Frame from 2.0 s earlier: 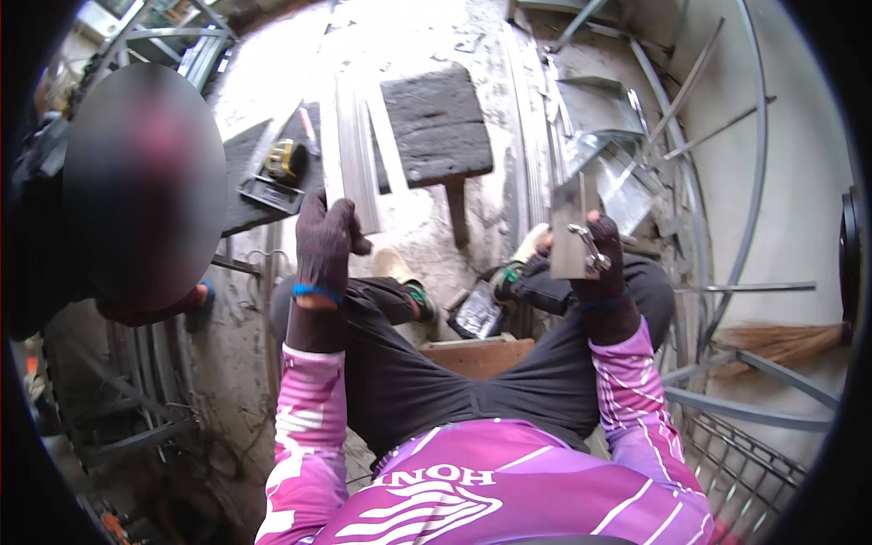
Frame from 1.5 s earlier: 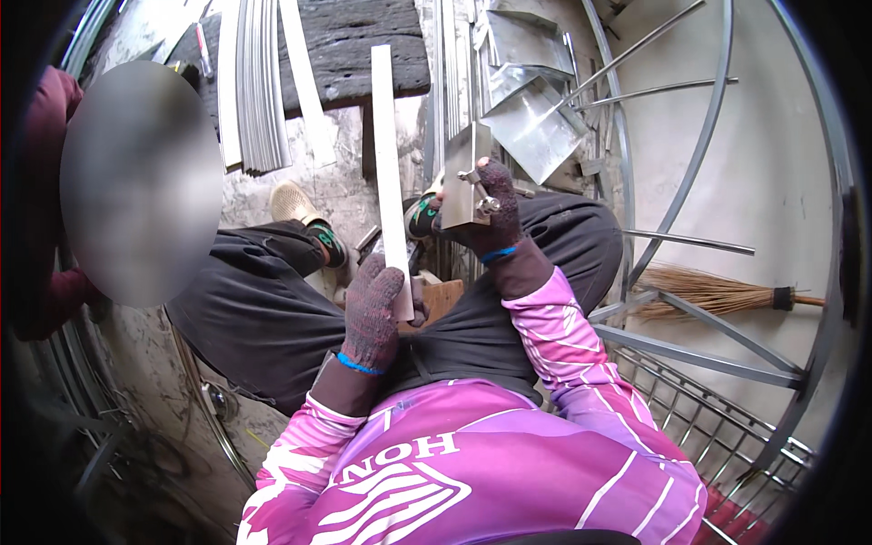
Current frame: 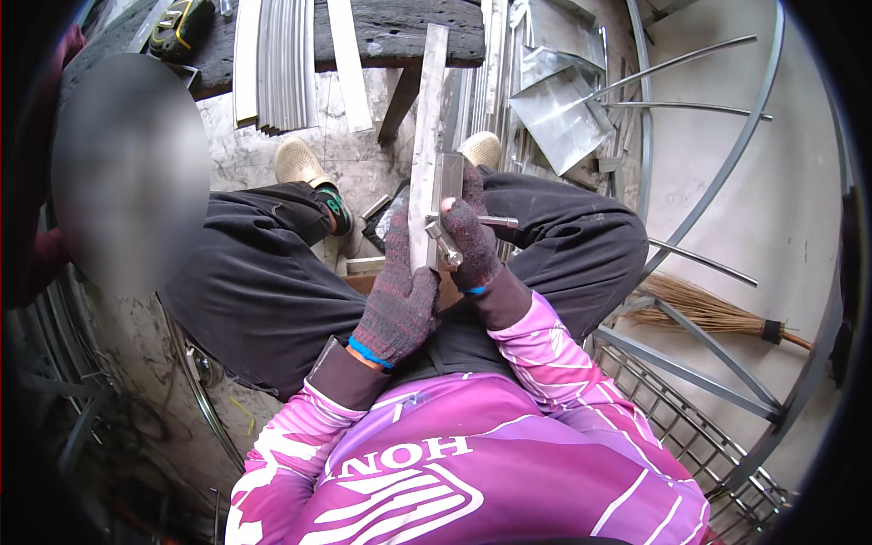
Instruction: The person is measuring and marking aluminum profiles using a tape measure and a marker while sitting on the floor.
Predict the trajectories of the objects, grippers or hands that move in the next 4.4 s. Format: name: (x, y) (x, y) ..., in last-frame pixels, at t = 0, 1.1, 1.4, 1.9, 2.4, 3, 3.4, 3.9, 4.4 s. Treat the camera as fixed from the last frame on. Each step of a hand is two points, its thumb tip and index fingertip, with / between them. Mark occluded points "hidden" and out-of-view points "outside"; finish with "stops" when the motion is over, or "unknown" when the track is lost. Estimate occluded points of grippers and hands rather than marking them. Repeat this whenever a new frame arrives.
steel marking gauge with bolts: (448, 211) (446, 166) (457, 144) (468, 132) (460, 121) (451, 213) (486, 193) (510, 188) (490, 204)
flat aluminum strip: (426, 161) (415, 182) (425, 182) (433, 180) (426, 180) (423, 204) (460, 193) (470, 203) (457, 200)
left hand: (422, 261)/(416, 214) (429, 303)/(401, 246) (432, 302)/(405, 243) (438, 299)/(432, 282) (437, 297)/(430, 283) (432, 301)/(426, 281) (444, 302)/(441, 292) (444, 304)/(443, 275) (458, 292)/(444, 262)
right hand: (431, 206)/(440, 179) (442, 162)/(449, 125) (452, 138)/(451, 105) (456, 138)/(461, 115) (458, 121)/(453, 108) (452, 207)/(456, 175) (460, 214)/(476, 187) (479, 217)/(498, 184) (466, 232)/(485, 192)

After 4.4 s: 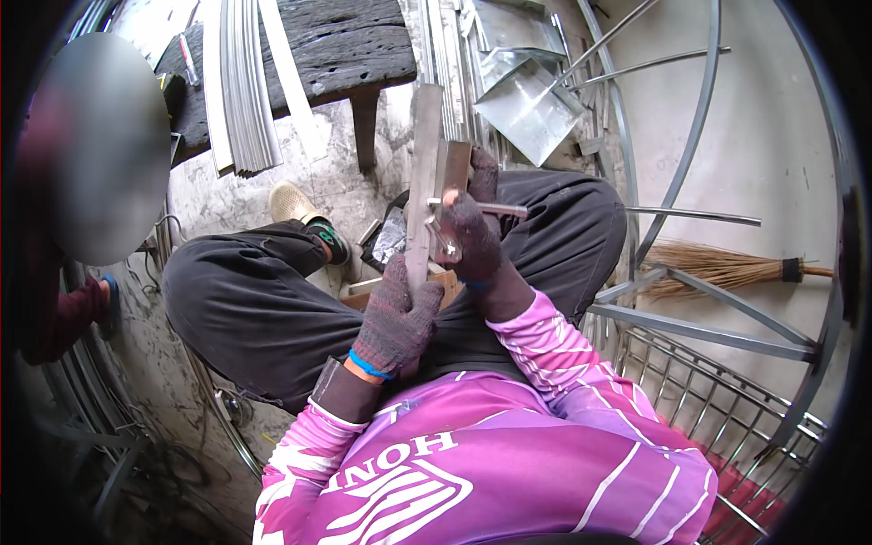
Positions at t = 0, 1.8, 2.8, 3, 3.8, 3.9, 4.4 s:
steel marking gauge with bolts: (451, 200) (450, 209) (452, 141) (448, 130) (466, 112) (476, 116) (445, 163)
flat aluminum strip: (422, 204) (422, 228) (423, 234) (420, 235) (435, 227) (439, 230) (418, 227)
left hand: (439, 289)/(423, 264) (437, 303)/(422, 276) (439, 302)/(425, 278) (438, 303)/(425, 276) (444, 300)/(429, 279) (446, 299)/(432, 280) (436, 295)/(421, 272)
right hand: (434, 231)/(443, 190) (440, 219)/(445, 179) (436, 159)/(441, 137) (451, 130)/(452, 105) (474, 110)/(475, 85) (477, 115)/(478, 92) (432, 173)/(434, 145)

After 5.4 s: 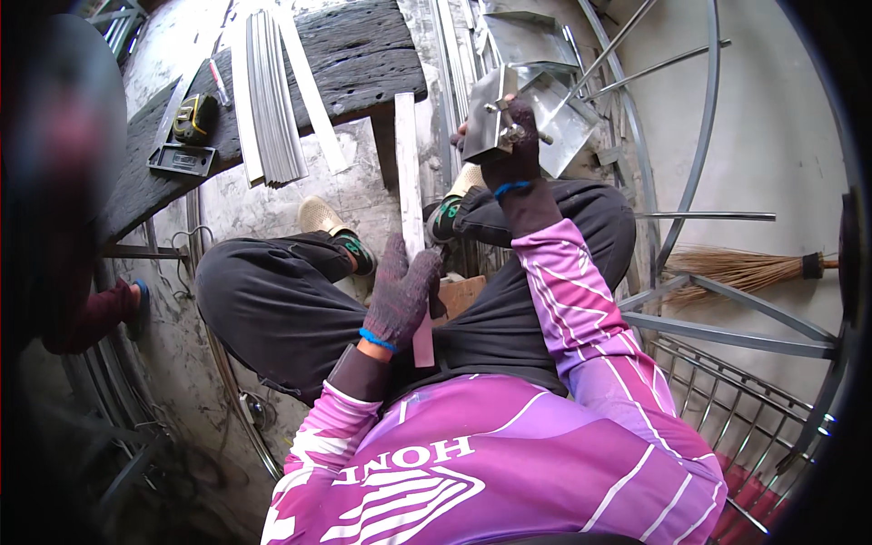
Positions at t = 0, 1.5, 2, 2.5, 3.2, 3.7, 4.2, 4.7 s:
steel marking gauge with bolts: (489, 114) (424, 152) (423, 164) (434, 232) (428, 161) (429, 191) (423, 199) (422, 205)
flat aluminum strip: (413, 229) (408, 191) (400, 169) (400, 175) (405, 176) (404, 172) (397, 168) (396, 169)
left hand: (432, 257)/(427, 241) (405, 219)/(395, 176) (399, 202)/(388, 166) (397, 205)/(390, 169) (405, 201)/(397, 165) (397, 196)/(389, 162) (391, 196)/(385, 165) (388, 192)/(381, 161)
right hand: (509, 102)/(480, 102) (420, 164)/(414, 146) (418, 171)/(409, 150) (428, 224)/(423, 193) (428, 178)/(424, 148) (425, 198)/(421, 173) (414, 211)/(421, 173) (415, 233)/(412, 207)

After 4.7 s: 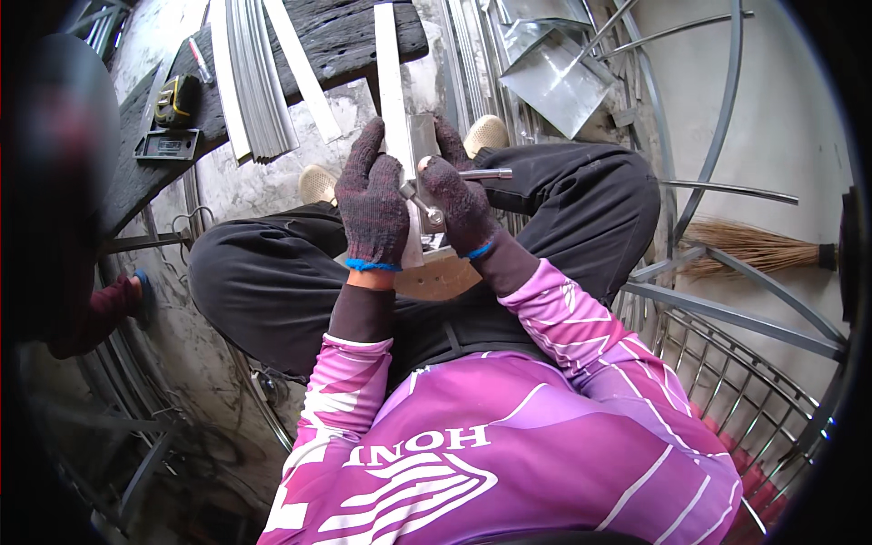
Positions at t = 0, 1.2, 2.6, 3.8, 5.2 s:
steel marking gauge with bolts: (426, 172) (434, 201) (444, 251) (446, 274) (538, 136)
flat aluminum strip: (396, 134) (395, 132) (393, 134) (407, 122) (334, 33)
left hand: (388, 160)/(379, 125) (387, 159)/(379, 127) (387, 159)/(380, 130) (396, 143)/(390, 116) (379, 89)/(373, 92)
right hand: (420, 203)/(416, 174) (422, 214)/(428, 158) (442, 251)/(439, 202) (423, 270)/(419, 241) (571, 109)/(502, 119)

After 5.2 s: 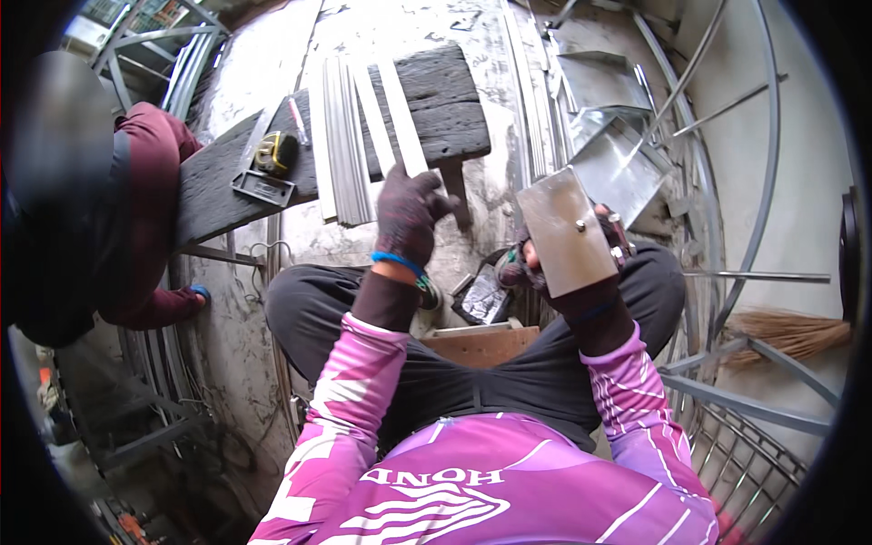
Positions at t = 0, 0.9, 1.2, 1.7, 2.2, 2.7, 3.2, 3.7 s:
steel marking gauge with bolts: (568, 232) (572, 223) (572, 223) (568, 224) (551, 226) (539, 225) (498, 220) (487, 212)
flat aluminum strip: (405, 129) (399, 107) (390, 113) (380, 147) stops
flat aluminum strip: (320, 143) (320, 143) (320, 143) (320, 143) (309, 125) (417, 176) (468, 206) (473, 204)
left hand: (441, 180)/(436, 182) (472, 185)/(430, 125) (462, 193)/(414, 134) (325, 192)/(306, 200) (302, 196)/(293, 199) (417, 270)/(399, 258) (487, 296)/(483, 287) (487, 304)/(484, 290)
right hand: (600, 207)/(537, 216) (601, 212)/(535, 225) (608, 207)/(539, 223) (604, 213)/(533, 223) (587, 201)/(519, 222) (571, 206)/(523, 210) (485, 244)/(497, 204) (479, 240)/(473, 206)

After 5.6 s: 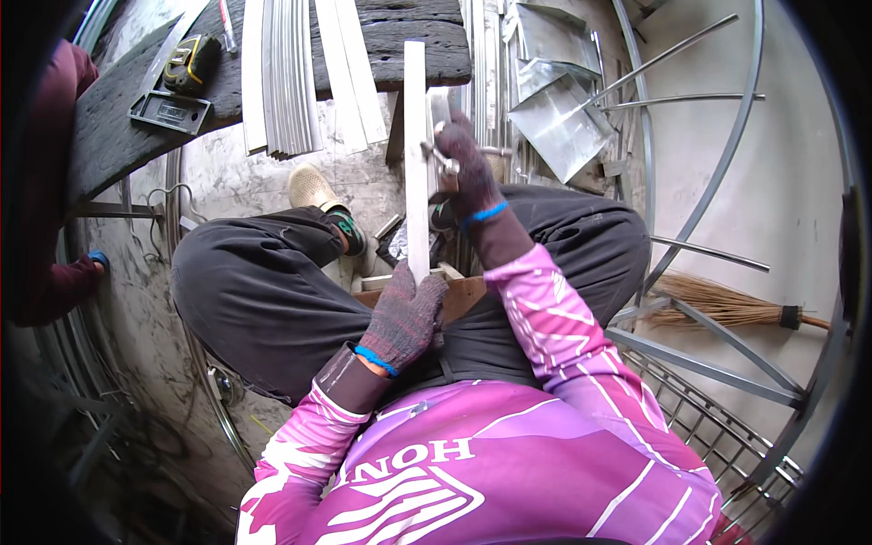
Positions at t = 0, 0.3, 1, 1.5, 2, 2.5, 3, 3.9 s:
steel marking gauge with bolts: (443, 143) (440, 208) (437, 155) (438, 162) (440, 147) (444, 165) (436, 162) (494, 185)
flat aluminum strip: (416, 166) (413, 167) (412, 178) (413, 178) (416, 201) (418, 217) (411, 222) (464, 229)
left hand: (441, 302)/(441, 294) (438, 310)/(438, 291) (442, 314)/(440, 296) (434, 310)/(435, 291) (427, 260)/(432, 260) (430, 286)/(404, 231) (429, 295)/(403, 242) (462, 303)/(463, 267)
right hand: (430, 161)/(427, 135) (428, 204)/(431, 169) (429, 165)/(430, 143) (432, 169)/(429, 147) (426, 158)/(429, 126) (431, 178)/(431, 153) (424, 174)/(424, 156) (476, 207)/(472, 176)

